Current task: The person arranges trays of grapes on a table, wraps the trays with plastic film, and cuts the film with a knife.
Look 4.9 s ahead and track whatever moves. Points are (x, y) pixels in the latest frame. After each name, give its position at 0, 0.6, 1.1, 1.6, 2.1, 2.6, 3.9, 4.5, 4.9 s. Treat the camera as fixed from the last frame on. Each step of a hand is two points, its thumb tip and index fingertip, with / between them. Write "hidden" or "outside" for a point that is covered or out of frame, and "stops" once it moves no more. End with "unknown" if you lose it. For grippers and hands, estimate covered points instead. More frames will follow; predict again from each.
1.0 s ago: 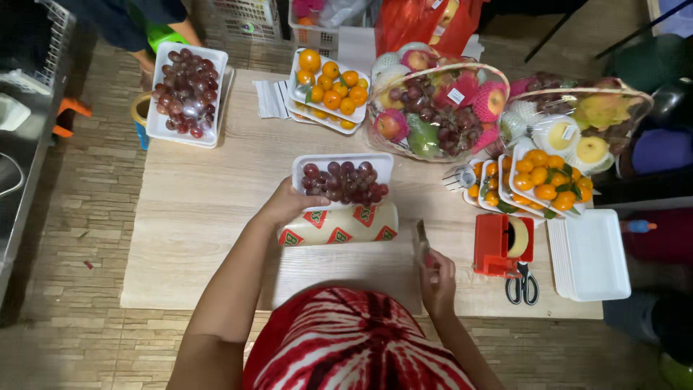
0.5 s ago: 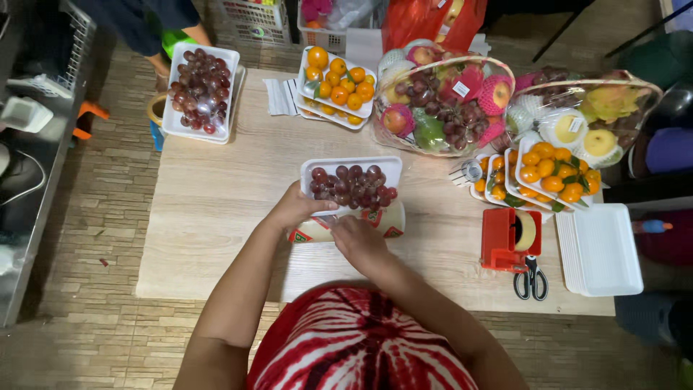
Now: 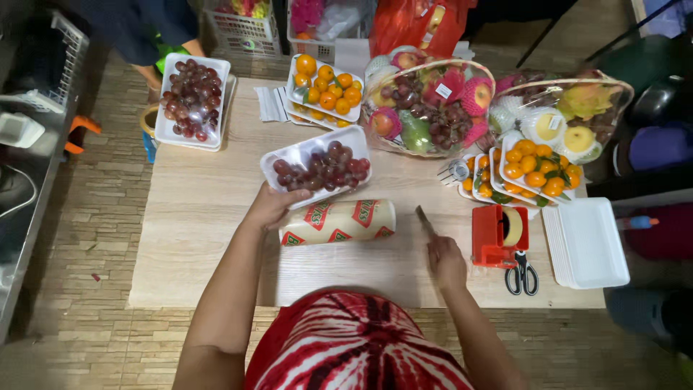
white tray of red grapes: (318, 169) (320, 198) (316, 280) (329, 287) (327, 287) (326, 295) (309, 279) (317, 289) (309, 287)
left hand: (320, 196)/(310, 168) (320, 236)/(308, 196) (280, 222)/(323, 239) (342, 239)/(359, 248) (338, 236)/(356, 245) (338, 242)/(343, 243) (321, 229)/(336, 221) (336, 243)/(357, 234) (327, 236)/(348, 230)
right hand: (428, 242)/(434, 233) (335, 241)/(345, 226) (350, 298)/(339, 276) (375, 253)/(371, 249) (382, 231)/(373, 234) (372, 249)/(361, 243) (364, 237)/(353, 216) (359, 236)/(363, 236) (351, 248)/(359, 244)

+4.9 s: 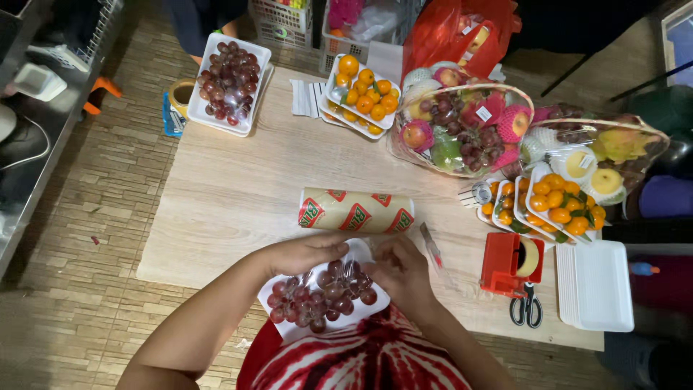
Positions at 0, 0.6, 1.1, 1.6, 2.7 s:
white tray of red grapes: (323, 291) (321, 296) (299, 266) (173, 22) outside
left hand: (349, 245)/(369, 240) (342, 271)/(335, 262) (287, 210)/(300, 226) (102, 15)/(149, 15) (139, 13)/(143, 19)
right hand: (368, 258)/(376, 255) (353, 250)/(350, 238) (356, 260)/(351, 249) (327, 169)/(327, 160) (292, 115)/(291, 90)

